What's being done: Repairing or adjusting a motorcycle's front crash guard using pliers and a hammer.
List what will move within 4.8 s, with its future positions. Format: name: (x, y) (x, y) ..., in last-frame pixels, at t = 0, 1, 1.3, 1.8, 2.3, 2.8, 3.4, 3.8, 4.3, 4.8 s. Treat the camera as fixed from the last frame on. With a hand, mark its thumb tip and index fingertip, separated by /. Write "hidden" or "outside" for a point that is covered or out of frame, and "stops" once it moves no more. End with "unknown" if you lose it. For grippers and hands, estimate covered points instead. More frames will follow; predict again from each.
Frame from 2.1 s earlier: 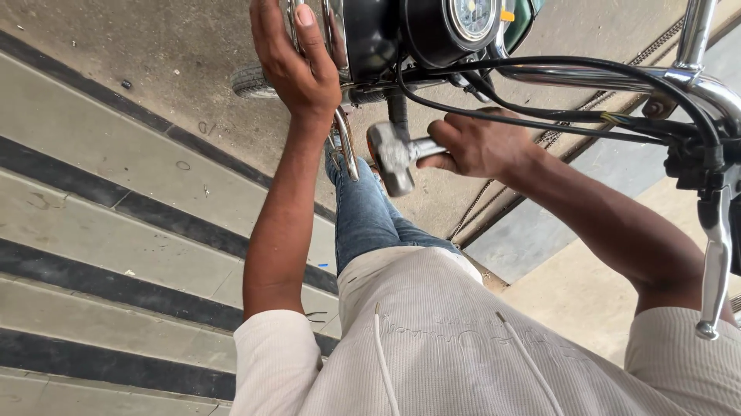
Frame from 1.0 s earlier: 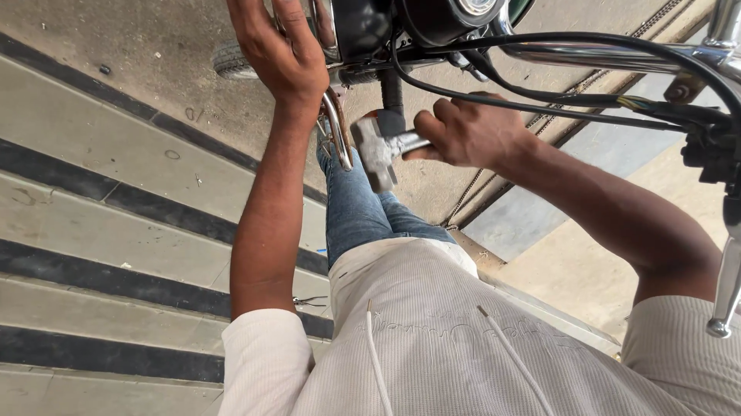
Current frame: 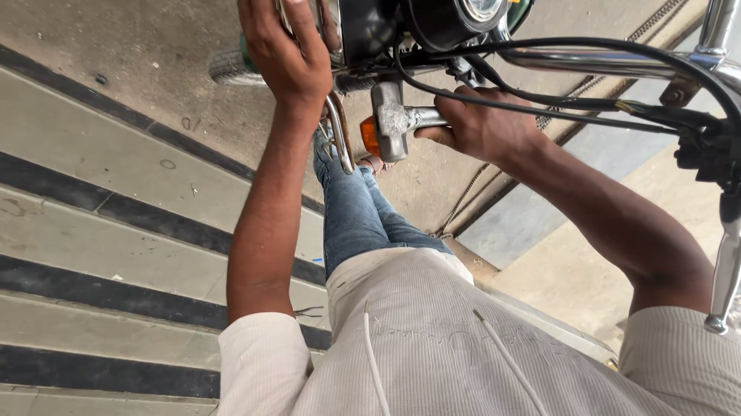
small steel sledge hammer: (412, 119) (548, 198) (593, 127) (494, 188) (448, 217) (421, 233) (354, 250) (367, 227) stops
motorcycle front with chrome crash guard: (333, 32) outside outside (334, 26) (376, 75) (411, 117) stops
left hand: outside (327, 18)/outside (344, 10)/outside (374, 76)/(302, 59) (358, 106)/(318, 57) (337, 115)/(371, 92) (352, 127)/(391, 101) (356, 133)/(383, 103) (352, 132)/(390, 104) (358, 140)/(385, 100)
right hand: (423, 134)/(452, 111) (551, 212)/(602, 205) (599, 148)/(649, 133) unknown

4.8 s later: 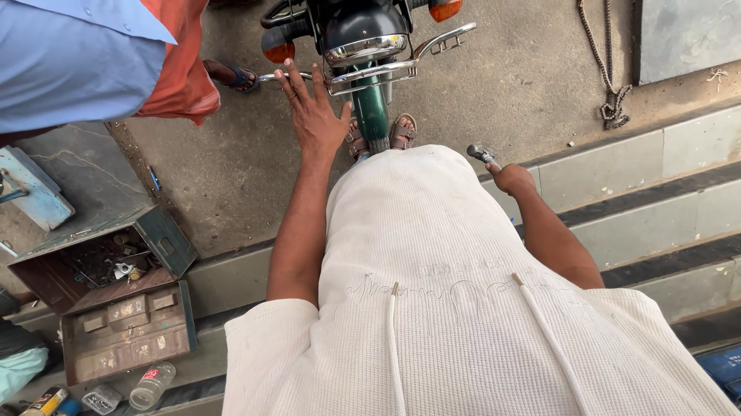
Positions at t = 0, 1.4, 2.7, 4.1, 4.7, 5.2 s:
small steel sledge hammer: (486, 158) (505, 19) (512, 29) (462, 120) (447, 114) (441, 108)
motorcycle front with chrome crash guard: (367, 55) (367, 65) (367, 71) (380, 58) stops
left hand: (347, 103)/(313, 63) (329, 87)/(295, 57) (288, 76)/(302, 86) (317, 66)/(330, 82) stops
right hand: (485, 163)/(505, 187) (470, 27)/(469, 31) (475, 29)/(480, 35) (471, 125)/(482, 108) (458, 129)/(466, 116) (455, 121)/(460, 106)

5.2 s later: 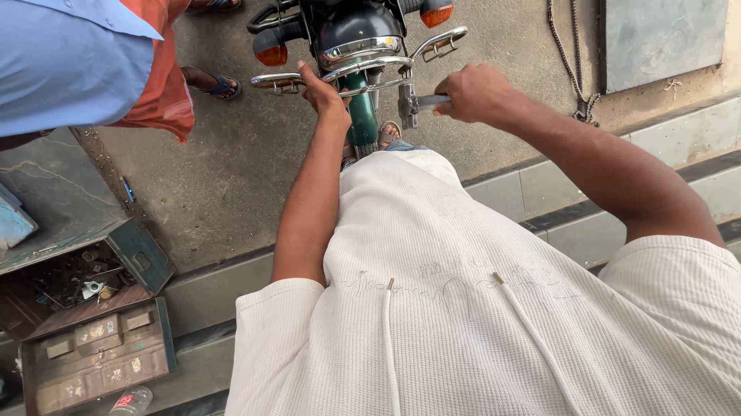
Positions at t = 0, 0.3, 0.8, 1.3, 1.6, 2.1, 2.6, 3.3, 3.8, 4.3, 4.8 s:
small steel sledge hammer: (424, 103) (434, 92) (427, 104) (430, 111) (421, 107) (421, 113) (427, 122) (373, 133) (343, 135) (349, 153) (343, 124)
left hand: (303, 65)/(313, 84) (304, 66)/(312, 86) (302, 69)/(318, 87) (302, 67)/(319, 86) (305, 68)/(319, 86) (304, 66)/(316, 84) (307, 65)/(308, 90) (286, 76)/(305, 83) (291, 72)/(303, 73) (294, 77)/(292, 75) (290, 77)/(293, 72)
right hand: (438, 115)/(443, 101) (448, 103)/(455, 96) (443, 117)/(444, 102) (444, 124)/(444, 108) (434, 120)/(435, 107) (434, 125)/(432, 111) (438, 128)/(438, 113) (386, 144)/(384, 128) (354, 141)/(353, 128) (362, 153)/(358, 140) (357, 134)/(356, 117)

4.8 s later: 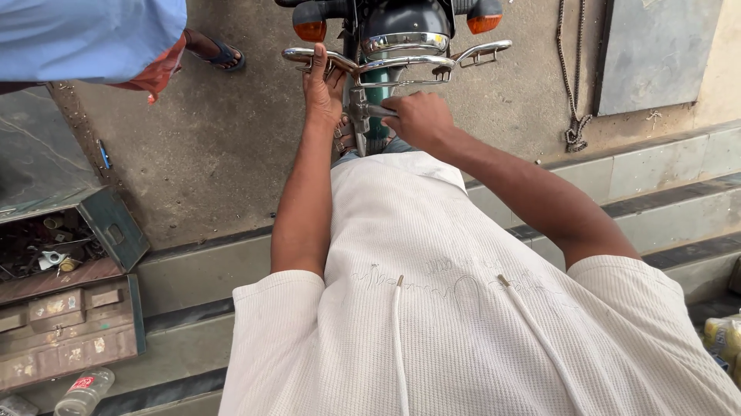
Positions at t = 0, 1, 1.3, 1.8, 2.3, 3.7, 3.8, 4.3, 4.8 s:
small steel sledge hammer: (372, 112) (376, 110) (379, 116) (433, 140) (462, 135) (385, 148) (381, 104) (376, 133) (385, 139)
left hand: (323, 55)/(319, 49) (319, 53)/(324, 51) (320, 54)/(325, 52) (319, 57)/(324, 54) (321, 60)/(318, 61) (350, 53)/(313, 56) stops
right hand: (385, 124)/(385, 106) (386, 129)/(385, 113) (387, 128)/(388, 115) (442, 151)/(440, 137) (472, 147)/(472, 132) (396, 145)/(394, 132) (391, 126)/(390, 110) (391, 144)/(389, 127) (395, 140)/(393, 127)

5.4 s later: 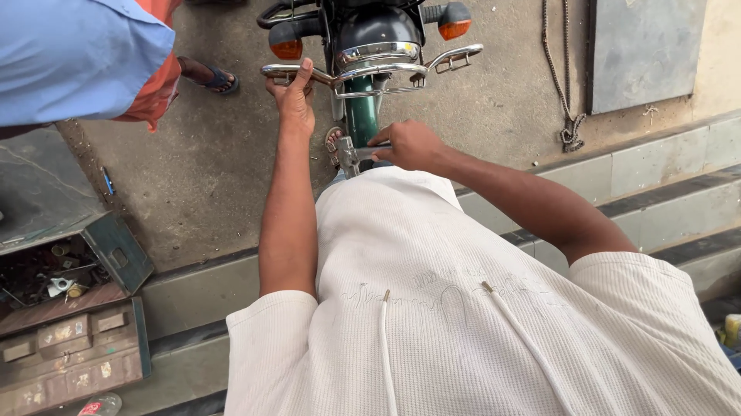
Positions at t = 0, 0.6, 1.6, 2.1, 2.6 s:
small steel sledge hammer: (360, 155) (447, 128) (430, 111) (441, 137) (446, 153)
motorcycle front with chrome crash guard: (377, 59) (372, 53) (380, 59) (378, 61) (356, 68)
left hand: (314, 68)/(273, 68) (306, 62)/(307, 69) (309, 62)/(318, 72) (312, 61)/(314, 75) (289, 70)/(295, 77)
right hand: (376, 159)/(374, 144) (458, 135)/(458, 125) (439, 122)/(441, 108) (450, 146)/(448, 136) (459, 171)/(449, 169)

